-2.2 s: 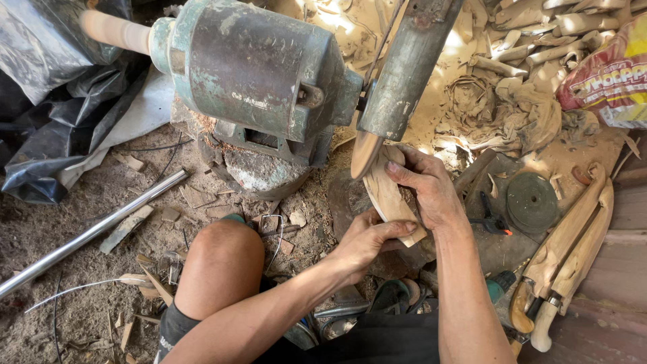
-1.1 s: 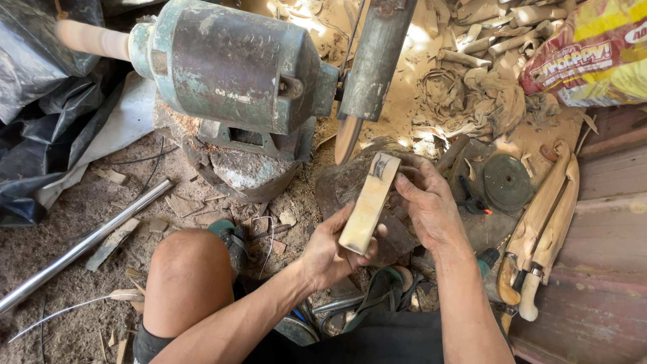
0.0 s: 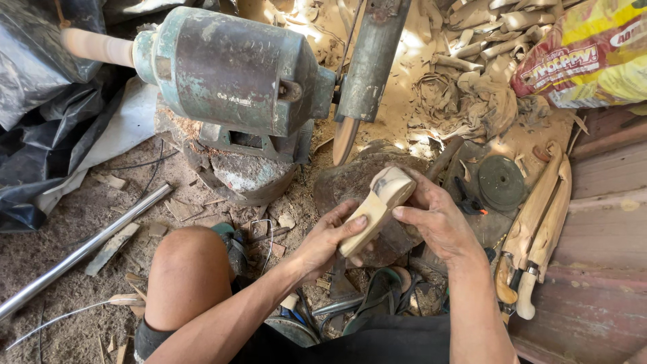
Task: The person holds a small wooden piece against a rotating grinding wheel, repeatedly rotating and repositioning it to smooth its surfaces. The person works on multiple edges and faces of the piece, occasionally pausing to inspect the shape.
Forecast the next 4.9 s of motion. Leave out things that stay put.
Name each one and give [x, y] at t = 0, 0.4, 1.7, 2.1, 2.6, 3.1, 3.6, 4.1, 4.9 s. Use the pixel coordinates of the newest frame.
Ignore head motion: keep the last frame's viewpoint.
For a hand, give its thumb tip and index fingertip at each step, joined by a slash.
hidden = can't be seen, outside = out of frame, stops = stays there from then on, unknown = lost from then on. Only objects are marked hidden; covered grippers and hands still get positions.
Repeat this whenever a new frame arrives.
small curved wooden handle piece: [375, 210] [381, 194] [378, 186] [375, 189] [386, 189] [376, 189] [353, 182] stops
left hand: [361, 223]/[362, 204] [367, 237]/[352, 197] [370, 235]/[371, 212] [356, 214]/[374, 224] [356, 205]/[385, 210] [355, 226]/[346, 197] [327, 203]/[325, 170] stops
right hand: [396, 213]/[391, 173] [387, 201]/[401, 178] [408, 167]/[400, 146] [393, 183]/[389, 159] [394, 182]/[401, 155] [400, 192]/[396, 163] [383, 188]/[378, 158] [375, 182]/[371, 155] [373, 182]/[371, 155]

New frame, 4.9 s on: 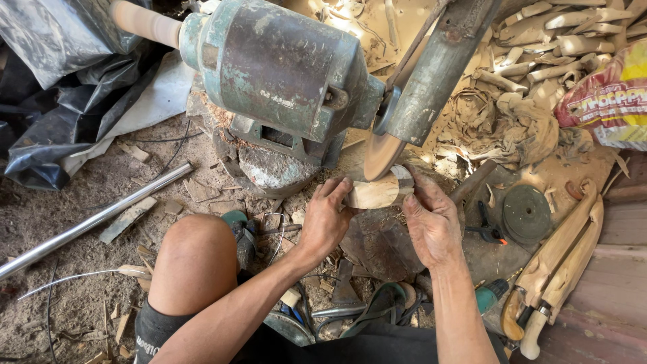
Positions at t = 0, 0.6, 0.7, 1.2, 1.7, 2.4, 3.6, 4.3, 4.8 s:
small curved wooden handle piece: [380, 189] [380, 189] [380, 189] [381, 193] [379, 191] [378, 194] [380, 199] [402, 221] [387, 205]
left hand: [353, 210]/[352, 178] [358, 211]/[359, 182] [361, 213]/[358, 183] [374, 220]/[359, 193] [366, 213]/[363, 186] [360, 210]/[358, 180] [377, 232]/[358, 203] [373, 228]/[374, 217] [381, 233]/[372, 210]
right hand: [408, 198]/[408, 169] [405, 192]/[404, 164] [406, 192]/[403, 164] [404, 188]/[401, 164] [404, 193]/[402, 166] [406, 201]/[404, 179] [398, 186]/[397, 166] [442, 214]/[439, 178] [403, 198]/[411, 160]

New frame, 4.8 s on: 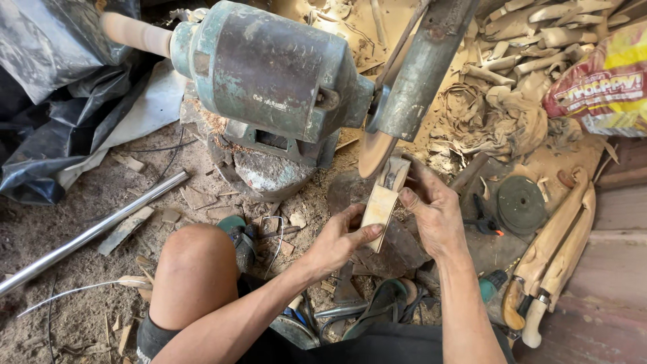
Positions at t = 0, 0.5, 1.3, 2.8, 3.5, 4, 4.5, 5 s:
small curved wooden handle piece: [383, 202] [375, 200] [368, 197] [375, 205] [371, 205] [371, 205] [383, 207] [378, 202]
left hand: [379, 231]/[369, 207] [372, 223]/[370, 208] [362, 207]/[366, 205] [373, 226]/[375, 212] [366, 218]/[373, 217] [367, 219]/[372, 212] [372, 247]/[356, 211] [373, 234]/[355, 202]
right hand: [399, 195]/[405, 156] [387, 182]/[395, 150] [385, 171]/[390, 149] [384, 184]/[390, 153] [383, 177]/[387, 154] [382, 178]/[385, 151] [401, 219]/[403, 178] [399, 209]/[400, 174]

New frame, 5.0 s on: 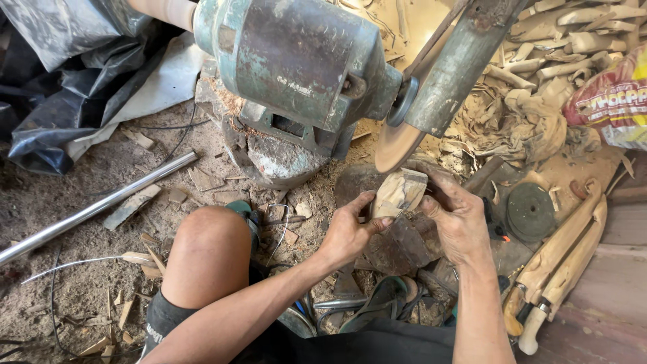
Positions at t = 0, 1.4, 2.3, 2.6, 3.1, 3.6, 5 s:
left hand: [389, 226]/[371, 194] [396, 219]/[390, 212] [398, 213]/[384, 207] [391, 226]/[376, 201] [389, 213]/[371, 186] [391, 209]/[374, 183] [393, 201]/[391, 212]
right hand: [421, 202]/[424, 168] [412, 169]/[411, 154] [427, 161]/[417, 153] [452, 186]/[434, 172] [425, 199]/[427, 164] [414, 182]/[418, 153] [411, 156]/[406, 148]

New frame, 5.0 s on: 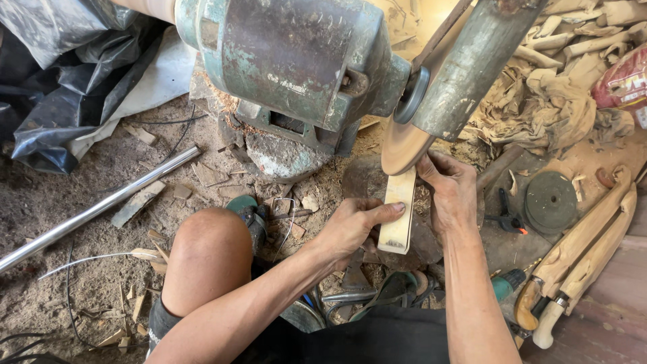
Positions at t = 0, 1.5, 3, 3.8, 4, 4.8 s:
small curved wooden handle piece: [399, 205] [324, 193] hidden [464, 188] [479, 233] [422, 180]
left hand: [399, 209]/[397, 218] [336, 224]/[316, 208] [475, 247]/[482, 221] [433, 242]/[438, 217] [449, 252]/[462, 226] [408, 206]/[403, 176]
right hand: [419, 160]/[414, 147] [354, 188]/[336, 148] [453, 187]/[457, 188] [476, 204]/[478, 185] [515, 242]/[509, 227] [450, 186]/[444, 164]

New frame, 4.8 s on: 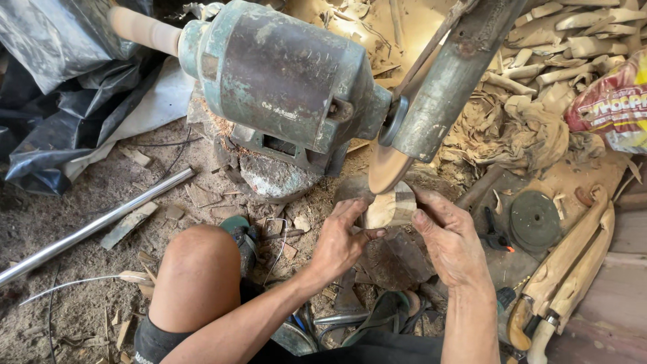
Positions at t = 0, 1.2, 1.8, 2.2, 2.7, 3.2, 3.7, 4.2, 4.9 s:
small curved wooden handle piece: [389, 206] [383, 193] [388, 206] [382, 197] [381, 200] [384, 207] [386, 190] [389, 237] [382, 199]
left hand: [381, 233]/[371, 202] [390, 224]/[376, 198] [363, 230]/[364, 196] [380, 228]/[367, 200] [390, 235]/[375, 203] [395, 229]/[384, 208] [370, 231]/[359, 195] [367, 235]/[376, 206] [365, 225]/[356, 193]
right hand: [415, 214]/[408, 189] [395, 169]/[389, 157] [420, 219]/[415, 192] [409, 207]/[404, 178] [396, 189]/[391, 166] [394, 175]/[389, 164] [419, 187]/[407, 171] [422, 275]/[421, 240] [419, 208]/[408, 186]

